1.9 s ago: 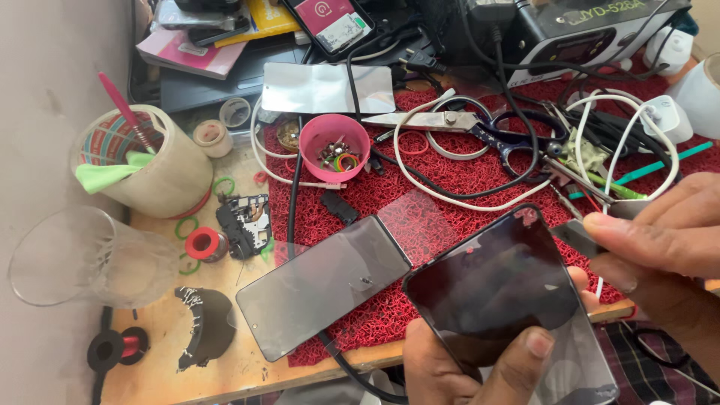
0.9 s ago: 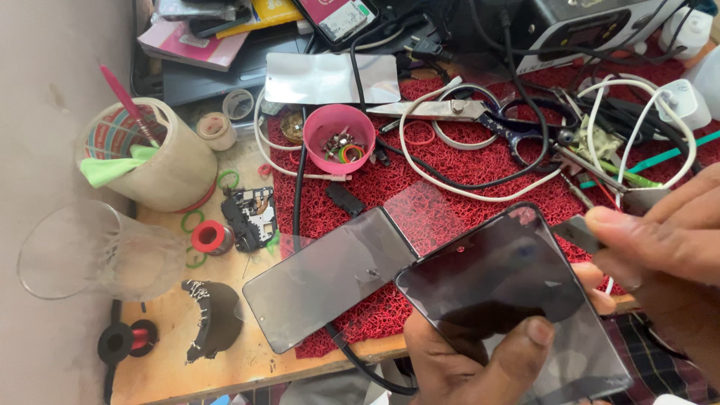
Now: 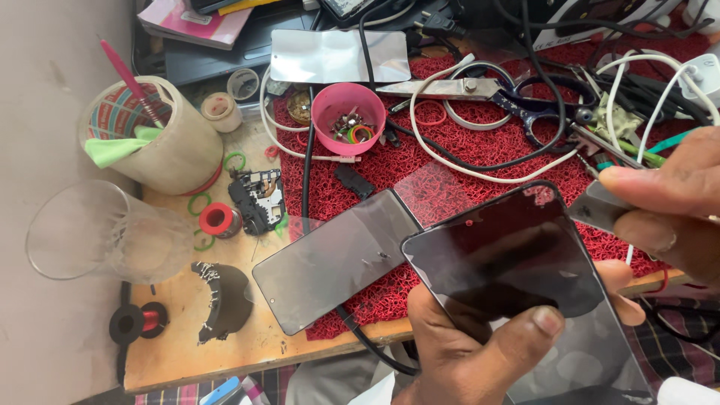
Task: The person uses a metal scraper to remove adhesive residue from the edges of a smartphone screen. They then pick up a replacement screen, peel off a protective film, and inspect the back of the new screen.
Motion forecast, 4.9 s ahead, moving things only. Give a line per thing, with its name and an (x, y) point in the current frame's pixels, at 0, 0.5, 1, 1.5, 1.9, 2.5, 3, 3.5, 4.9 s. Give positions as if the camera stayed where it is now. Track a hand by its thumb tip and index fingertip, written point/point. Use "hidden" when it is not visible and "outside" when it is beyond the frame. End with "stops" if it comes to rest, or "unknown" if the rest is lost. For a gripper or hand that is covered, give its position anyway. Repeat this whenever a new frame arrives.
black smartphone screen: (524, 306) (527, 306) (510, 286) stops
flat metal scraper blade: (600, 207) (603, 209) (549, 187) (554, 189) (558, 194) (559, 194) (557, 199) (563, 205) (553, 206)
left hand: (554, 307)/(565, 243) (552, 307)/(564, 243) (521, 284)/(524, 227) (524, 279)/(531, 220) (524, 281)/(532, 222) (521, 282)/(531, 220) (523, 286)/(529, 223) (525, 287)/(534, 223) (523, 288)/(527, 215)
right hand: (594, 214)/(581, 173) (588, 203)/(571, 169) (572, 204)/(551, 184) (571, 196)/(551, 181) (575, 201)/(554, 188) (575, 202)/(554, 184) (577, 211)/(551, 187) (586, 218)/(560, 195) (575, 220)/(549, 191)

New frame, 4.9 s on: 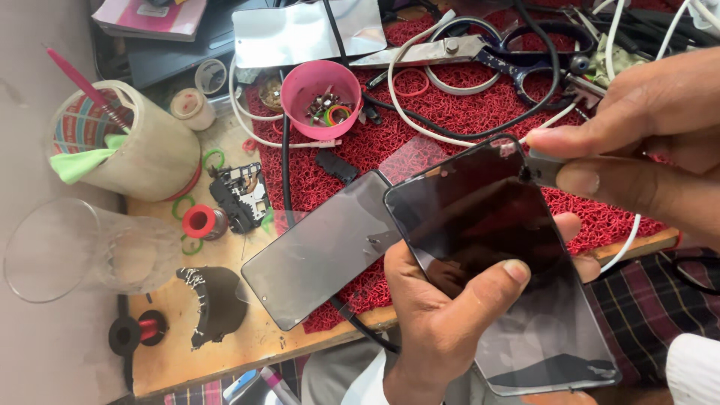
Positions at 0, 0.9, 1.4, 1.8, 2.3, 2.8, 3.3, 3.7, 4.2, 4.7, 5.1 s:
black smartphone screen: (503, 266) (497, 266) (491, 256) (493, 257) (494, 258) (473, 254) (480, 262) (491, 264) stops
flat metal scraper blade: (546, 168) (534, 167) (538, 157) (537, 160) (534, 161) (537, 165) (534, 174) (547, 184) stops
left hand: (511, 265)/(513, 183) (505, 263)/(510, 183) (498, 254)/(507, 187) (500, 257)/(508, 180) (496, 255)/(507, 188) (491, 259)/(498, 197) (501, 259)/(501, 190) (504, 269)/(520, 197) (510, 267)/(519, 203) (513, 274)/(518, 203) (511, 274)/(520, 209)
right hand: (571, 181)/(540, 151) (565, 183)/(530, 150) (560, 160)/(534, 136) (559, 161)/(529, 139) (556, 160)/(530, 136) (543, 176)/(531, 164) (545, 195)/(531, 197) (553, 203)/(540, 205) (548, 202)/(542, 209) (558, 203)/(545, 202) (554, 203)/(547, 199)

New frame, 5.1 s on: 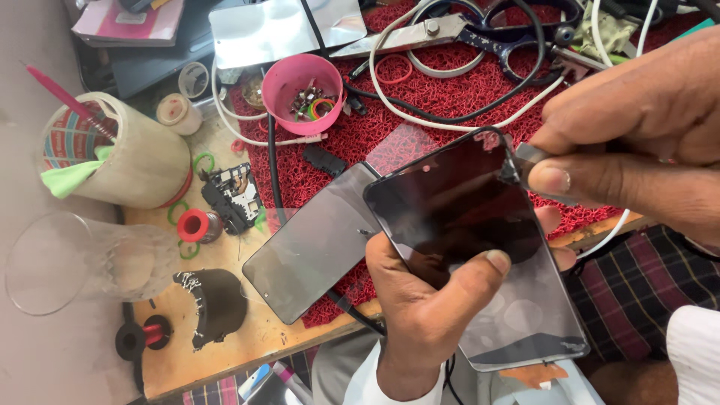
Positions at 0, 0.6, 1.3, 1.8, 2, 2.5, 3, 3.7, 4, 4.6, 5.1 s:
black smartphone screen: (478, 249) (481, 250) (483, 254) (480, 254) (479, 264) (484, 240) (488, 264) (488, 252) (488, 255) (492, 255) (494, 255)
flat metal scraper blade: (526, 162) (524, 158) (515, 161) (526, 154) (530, 160) (535, 164) (557, 148) (567, 161) (555, 166) (551, 172) (546, 169)
left hand: (494, 256)/(501, 190) (495, 249)/(505, 184) (483, 253)/(502, 179) (479, 258)/(504, 189) (474, 260)/(502, 204) (506, 243)/(511, 188) (492, 262)/(519, 188) (501, 265)/(520, 192) (502, 263)/(523, 189) (506, 258)/(525, 196) (510, 254)/(519, 186)
right hand: (540, 180)/(533, 177) (546, 177)/(527, 179) (534, 168)/(509, 173) (547, 159)/(533, 164) (555, 167)/(547, 165) (546, 168)/(555, 173) (560, 163)/(572, 165) (566, 183)/(600, 184) (544, 186)/(585, 191) (555, 177)/(594, 189) (553, 180)/(595, 198)

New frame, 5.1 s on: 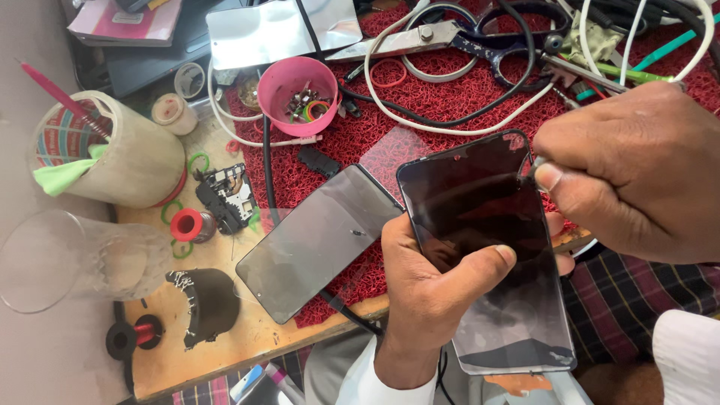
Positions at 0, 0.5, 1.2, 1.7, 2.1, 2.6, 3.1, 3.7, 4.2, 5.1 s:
black smartphone screen: (487, 251) (490, 251) (492, 255) (496, 250) (495, 253) (497, 255) (506, 258) (477, 242) (487, 240) (492, 247)
left hand: (502, 250)/(511, 184) (504, 252)/(519, 193) (500, 250)/(515, 184) (511, 247)/(516, 200) (507, 245)/(518, 196) (509, 255)/(531, 190) (515, 247)/(518, 212) (482, 244)/(476, 189) (493, 236)/(476, 198) (485, 242)/(503, 201)
right hand: (545, 178)/(585, 196) (553, 176)/(597, 197) (559, 165)/(590, 205) (538, 154)/(582, 208) (546, 156)/(579, 204) (559, 171)/(591, 211) (550, 162)/(584, 209) (539, 151)/(552, 186) (535, 167)/(544, 205) (557, 154)/(554, 204)

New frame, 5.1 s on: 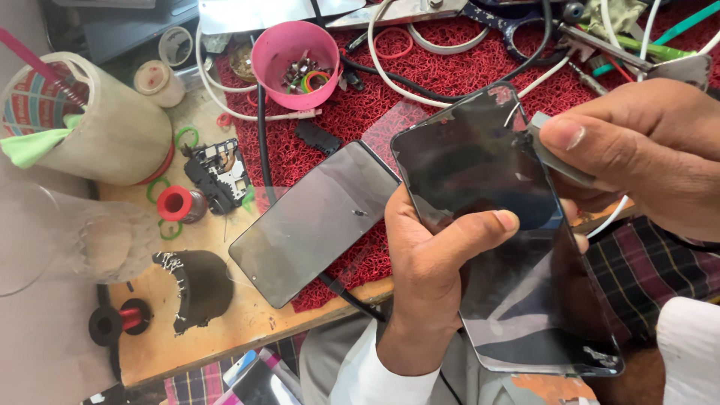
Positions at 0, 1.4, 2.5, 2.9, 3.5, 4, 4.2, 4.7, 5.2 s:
black smartphone screen: (506, 231) (491, 220) (357, 209) (355, 208) (452, 229) (467, 231) stops
flat metal scraper blade: (552, 150) (568, 108) (495, 204) (520, 195) (560, 129) (552, 126) (563, 123) (554, 124) (534, 143)
left hand: (499, 225)/(519, 180) (495, 221)/(487, 159) (354, 204)/(328, 152) (352, 202)/(331, 150) (457, 218)/(436, 158) (490, 236)/(477, 180) (495, 241)/(485, 185) stops
right hand: (572, 133)/(564, 186) (569, 126)/(572, 121) (545, 232)/(513, 203) (526, 211)/(517, 193) (567, 160)/(559, 124) (554, 146)/(561, 123) (556, 146)/(561, 120) (561, 140)/(555, 117) (545, 147)/(544, 123)

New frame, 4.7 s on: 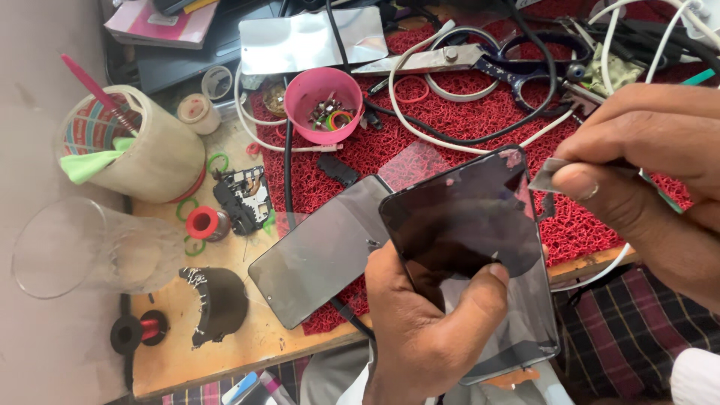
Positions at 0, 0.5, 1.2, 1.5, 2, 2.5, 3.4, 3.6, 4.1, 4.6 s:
black smartphone screen: (470, 263) (472, 264) (472, 263) (480, 265) (495, 265) stops
flat metal scraper blade: (551, 174) (534, 190) (540, 194) (544, 200) (543, 194) (537, 196) (533, 194) (527, 186) (535, 205) (542, 209)
left hand: (498, 275)/(488, 219) (495, 273)/(488, 222) (494, 276)/(491, 224) (503, 274)/(499, 220) (512, 272)/(506, 222) (510, 271)/(505, 225) (513, 268)/(504, 217) (503, 260)/(496, 214) (504, 265)/(497, 217) (508, 264)/(498, 218)
right hand: (557, 189)/(553, 168) (543, 194)/(543, 173) (545, 204)/(553, 175) (548, 206)/(545, 184) (544, 206)/(544, 196) (544, 205)/(542, 196) (537, 205)/(546, 200) (525, 201)/(531, 186) (538, 218)/(573, 213) (537, 216)/(574, 217)

